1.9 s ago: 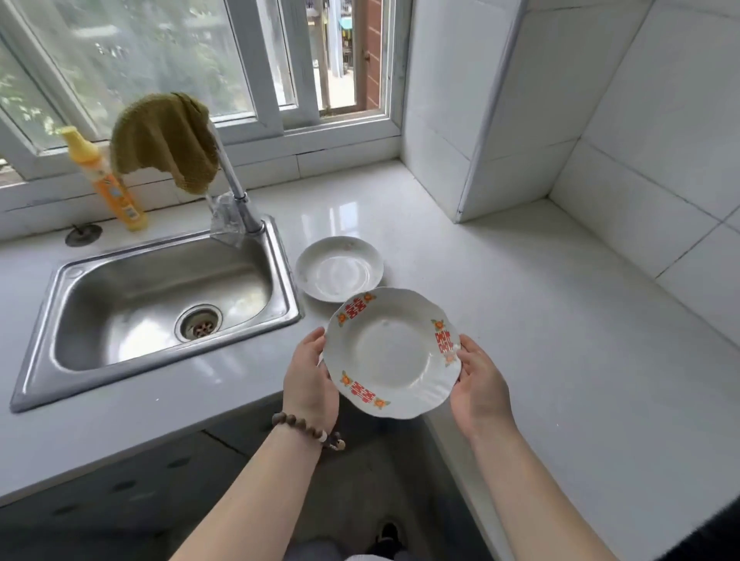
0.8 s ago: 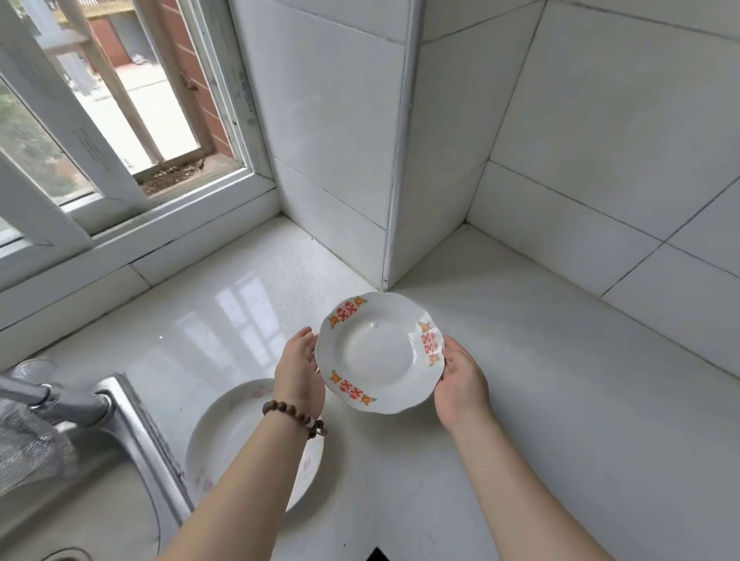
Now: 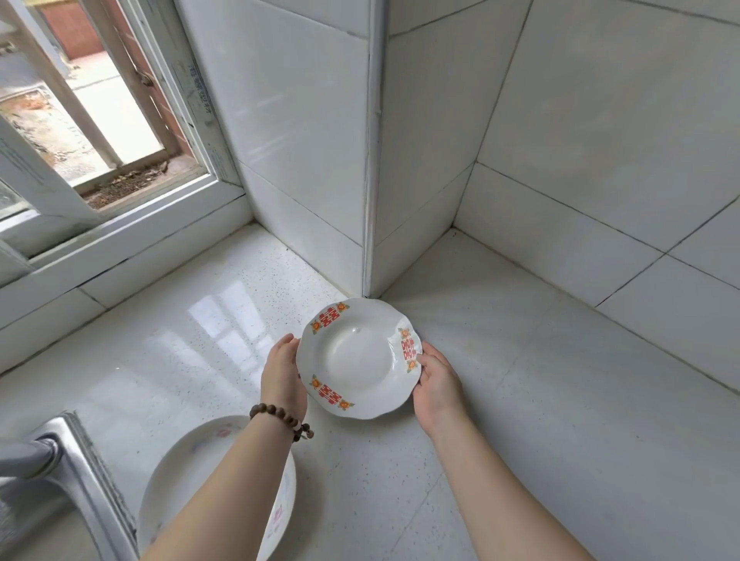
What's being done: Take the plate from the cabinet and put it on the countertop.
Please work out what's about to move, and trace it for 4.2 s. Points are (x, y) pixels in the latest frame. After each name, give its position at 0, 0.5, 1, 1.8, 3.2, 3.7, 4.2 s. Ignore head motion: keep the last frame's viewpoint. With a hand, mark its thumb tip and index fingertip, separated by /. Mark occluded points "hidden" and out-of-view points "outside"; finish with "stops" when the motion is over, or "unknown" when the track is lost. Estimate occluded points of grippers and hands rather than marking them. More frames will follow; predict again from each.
left hand: (302, 340)/(297, 335) (336, 370)/(338, 355) (423, 445)/(441, 443) outside unknown
right hand: (414, 363)/(406, 344) (464, 381)/(457, 369) (543, 474)/(528, 468) outside unknown

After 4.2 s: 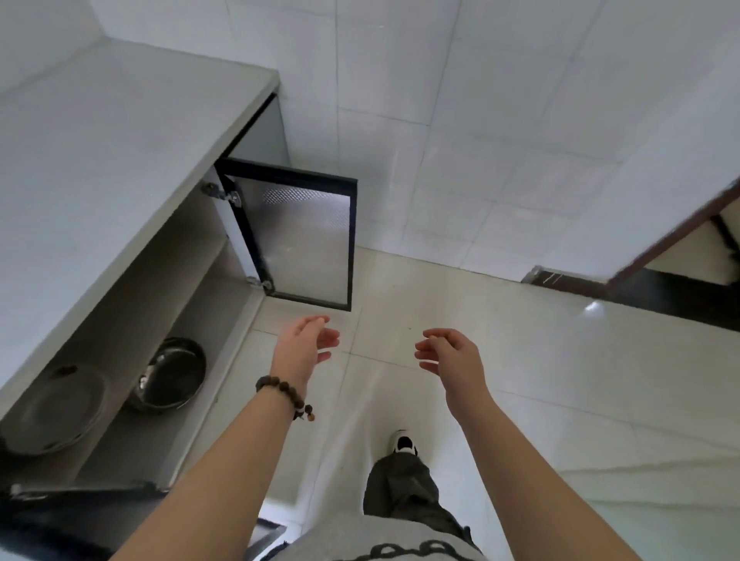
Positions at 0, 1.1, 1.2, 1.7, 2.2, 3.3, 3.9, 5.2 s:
round white plate with orange flower print: (54, 408) (54, 408) (54, 408) (54, 408) (54, 408) (54, 408) (66, 400) (139, 399)
left hand: (317, 323)/(330, 321) (141, 335)/(145, 325) (121, 338)/(126, 327) (92, 367)/(96, 356) (110, 385)/(111, 373) (70, 449)/(62, 446) (36, 442)/(37, 438) (126, 446)/(119, 439)
right hand: (433, 343)/(422, 336) (223, 251)/(215, 257) (201, 251)/(193, 257) (150, 266)/(141, 274) (155, 299)/(150, 308) (99, 356)/(92, 357) (78, 377)/(71, 380) (140, 367)/(126, 371)

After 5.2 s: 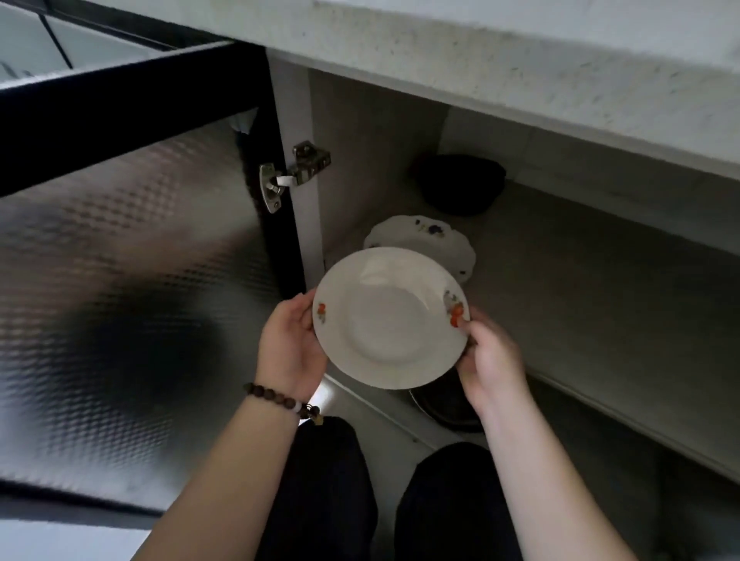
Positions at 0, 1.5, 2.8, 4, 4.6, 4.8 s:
round white plate with orange flower print: (391, 317) hidden hidden outside hidden hidden

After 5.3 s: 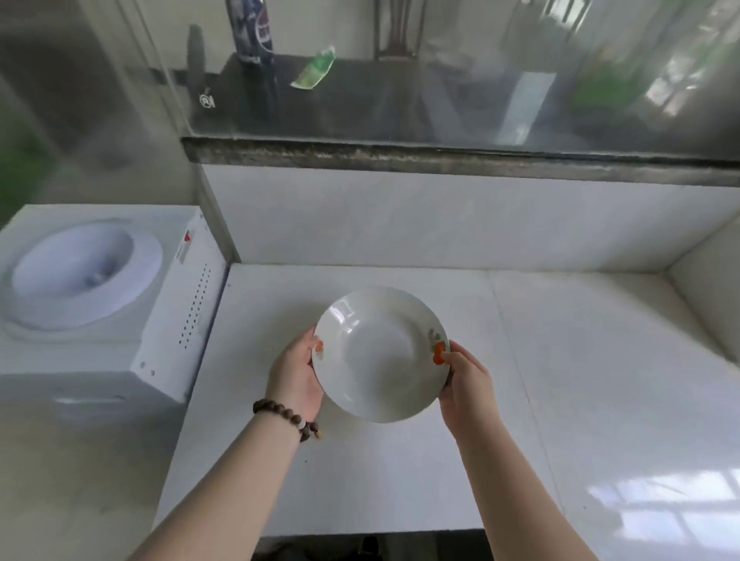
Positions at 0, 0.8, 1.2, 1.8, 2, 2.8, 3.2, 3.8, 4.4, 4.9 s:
round white plate with orange flower print: (380, 354) (361, 302) (362, 306) (358, 299) (358, 299) (358, 299) hidden hidden hidden hidden
left hand: (325, 339)/(343, 326) (313, 283)/(322, 290) (314, 285)/(326, 287) (262, 287)/(272, 277) (222, 328)/(234, 316) outside outside outside outside outside
right hand: (438, 363)/(424, 350) (408, 303)/(399, 290) (407, 306)/(399, 291) (408, 287)/(400, 274) (360, 302)/(348, 291) (7, 543)/outside outside outside outside outside

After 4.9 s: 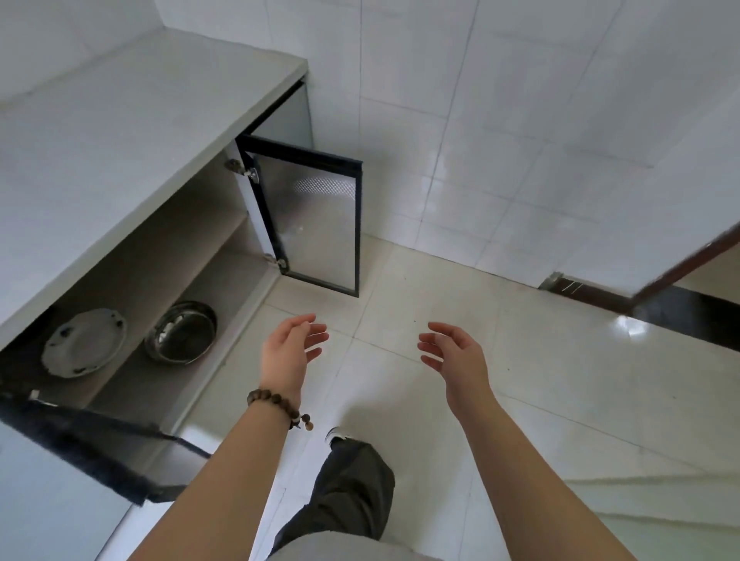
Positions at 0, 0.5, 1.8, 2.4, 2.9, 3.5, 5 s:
scalloped white plate with blue flowers: (84, 341) (84, 341) (84, 341) (84, 341) (84, 341) (96, 335) (151, 317)
left hand: (303, 326)/(317, 319) (240, 229)/(250, 221) (110, 265)/(105, 257) (120, 343)/(116, 335) (101, 370)/(100, 359) (71, 374)/(75, 368) (166, 351)/(144, 361)
right hand: (438, 339)/(428, 328) (347, 218)/(338, 214) (146, 210)/(134, 217) (151, 290)/(141, 295) (132, 307)/(124, 310) (113, 307)/(109, 308) (165, 291)/(149, 292)

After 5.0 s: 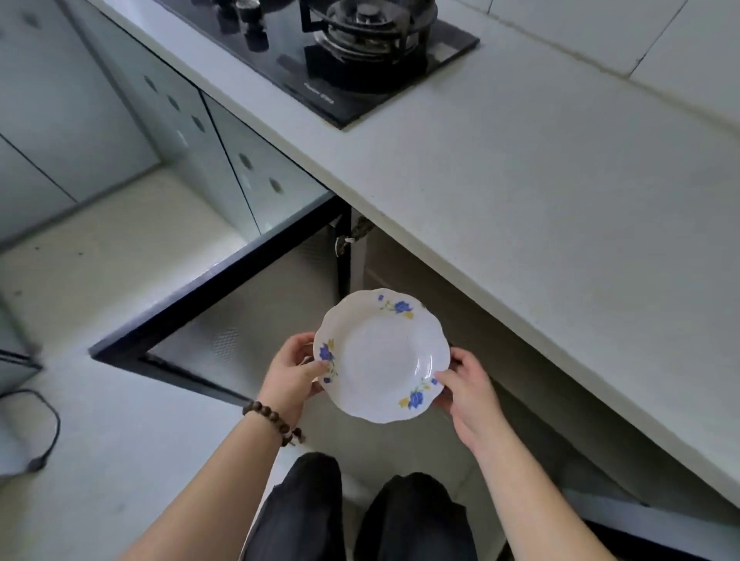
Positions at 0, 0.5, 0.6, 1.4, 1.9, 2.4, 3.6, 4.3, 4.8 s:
scalloped white plate with blue flowers: (382, 355) (298, 355) (254, 364) outside outside outside outside outside outside
left hand: (329, 368)/(326, 341) (227, 409)/(207, 362) (181, 425)/(156, 376) outside outside outside outside outside outside
right hand: (431, 373)/(437, 350) (394, 345)/(390, 313) (365, 343)/(361, 311) outside outside outside outside outside outside

